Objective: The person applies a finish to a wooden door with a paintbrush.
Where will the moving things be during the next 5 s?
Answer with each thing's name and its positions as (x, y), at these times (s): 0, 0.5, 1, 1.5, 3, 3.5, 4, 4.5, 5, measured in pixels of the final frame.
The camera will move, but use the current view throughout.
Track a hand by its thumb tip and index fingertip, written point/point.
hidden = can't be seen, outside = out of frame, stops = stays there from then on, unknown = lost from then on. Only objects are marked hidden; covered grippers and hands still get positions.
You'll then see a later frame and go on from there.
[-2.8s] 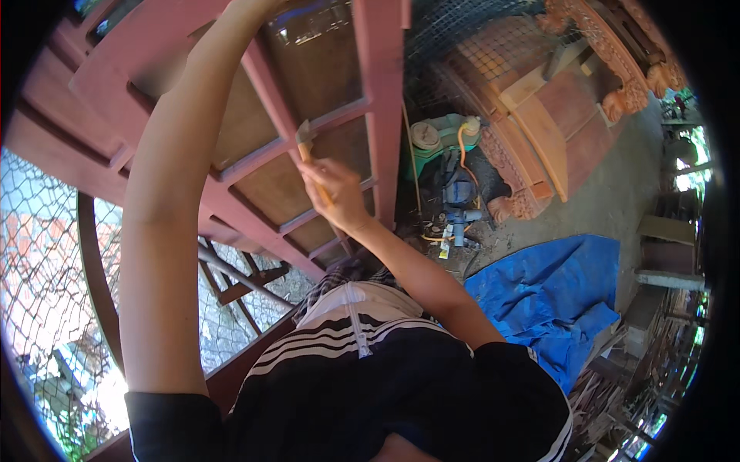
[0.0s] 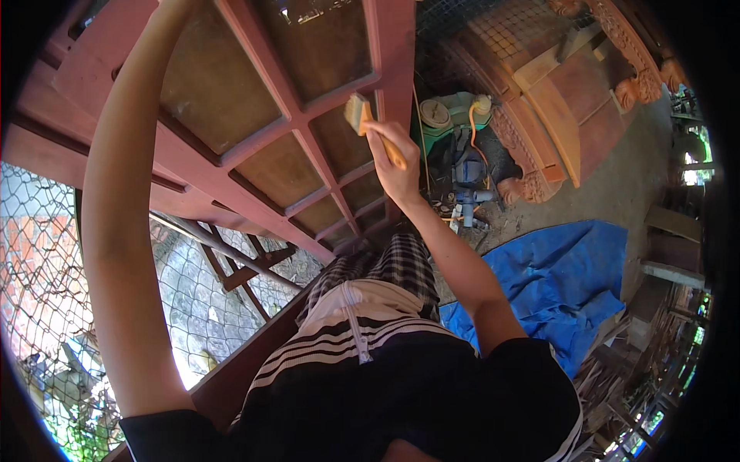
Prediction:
paintbrush with orange handle: (370, 127) (419, 77) (432, 51) (442, 16) hidden outside hidden (43, 123) (132, 191)
right hand: (375, 137)/(372, 130) (421, 94)/(418, 85) (435, 59)/(430, 50) (436, 19)/(436, 9) unknown

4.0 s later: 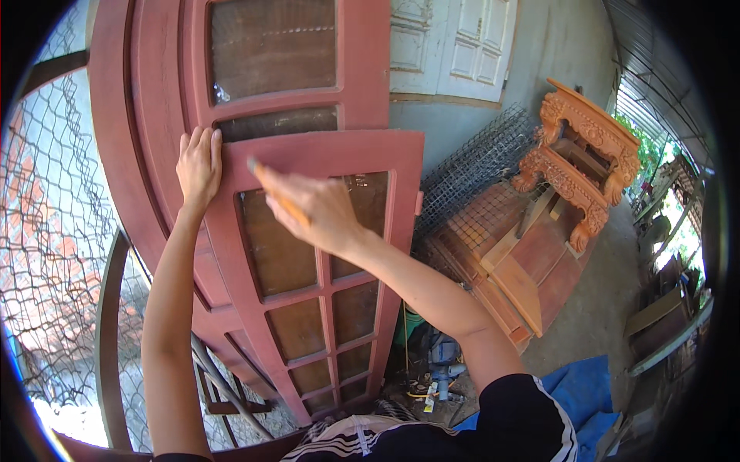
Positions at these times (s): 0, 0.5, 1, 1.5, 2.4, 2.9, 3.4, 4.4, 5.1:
paintbrush with orange handle: (272, 187) (241, 209) (244, 289) (272, 304) (399, 287) (388, 284) (392, 288) (394, 296) (398, 282)
left hand: (218, 132)/(213, 139) (209, 141)/(208, 150) (204, 150)/(205, 154) (208, 147)/(202, 156) (213, 151)/(210, 156) (209, 151)/(205, 152) (220, 153)/(210, 143) (216, 151)/(213, 147) (216, 151)/(217, 149)
right hand: (274, 200)/(263, 162) (255, 240)/(239, 218) (267, 308)/(252, 291) (277, 314)/(271, 300) (396, 295)/(400, 283) (384, 297)/(386, 285) (391, 296)/(388, 280) (393, 297)/(389, 280) (402, 288)/(392, 273)

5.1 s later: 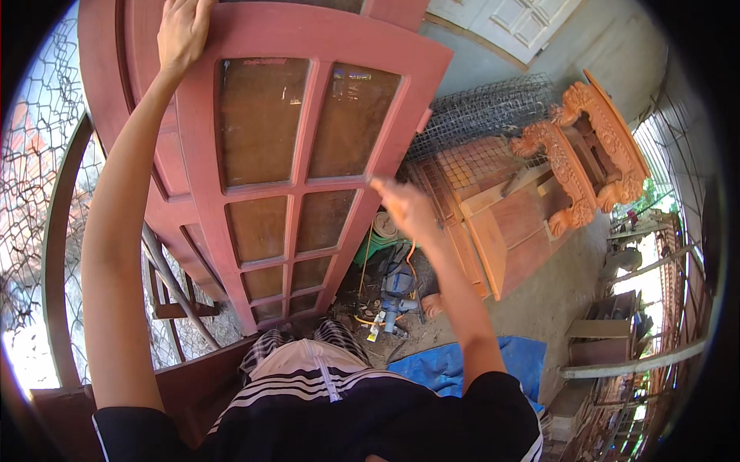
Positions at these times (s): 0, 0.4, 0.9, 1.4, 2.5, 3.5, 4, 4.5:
paintbrush with orange handle: (383, 191) (435, 72) (401, 148) (341, 8) outside (187, 171) (425, 50) (405, 185)
left hand: outside outside/(201, 0) outside (171, 32)/(172, 32) (143, 57)/(173, 54) (135, 26)/(171, 36) outside (215, 2)/(199, 8)
right hand: (386, 199)/(379, 179) (431, 95)/(429, 83) (403, 155)/(395, 144) (328, 13)/(335, 7) outside (186, 177)/(182, 173) (434, 51)/(428, 45) (418, 191)/(411, 186)

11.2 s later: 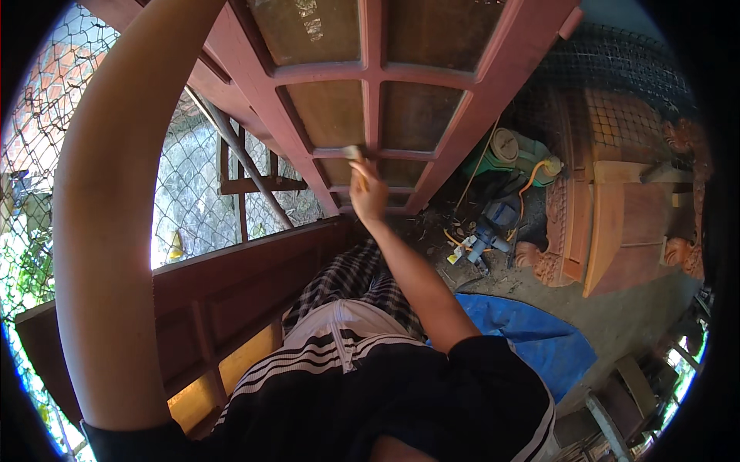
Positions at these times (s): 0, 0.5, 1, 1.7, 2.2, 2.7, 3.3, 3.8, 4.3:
paintbrush with orange handle: (358, 165) (432, 151) (483, 151) (506, 177) (554, 118) (531, 169) (473, 182) (519, 144) (524, 159)
right hand: (355, 170)/(354, 162) (431, 173)/(430, 159) (468, 164)/(475, 152) (519, 185)/(516, 179) (563, 136)/(557, 124) (525, 175)/(528, 166) (471, 197)/(471, 176) (503, 167)/(512, 150) (538, 170)/(532, 159)

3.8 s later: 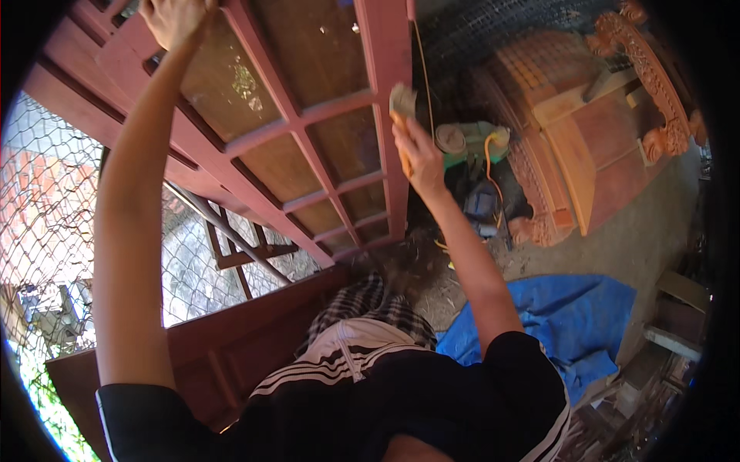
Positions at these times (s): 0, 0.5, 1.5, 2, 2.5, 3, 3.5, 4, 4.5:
paintbrush with orange handle: (401, 120) (424, 130) (356, 187) (365, 198) (374, 212) (377, 220) (299, 245) (304, 240) (359, 220)
right hand: (400, 145)/(396, 127) (439, 132)/(433, 127) (352, 194)/(350, 188) (364, 209)/(362, 203) (368, 219)/(368, 216) (371, 224)/(371, 221) (301, 250)/(298, 246) (305, 244)/(305, 241) (350, 229)/(350, 225)

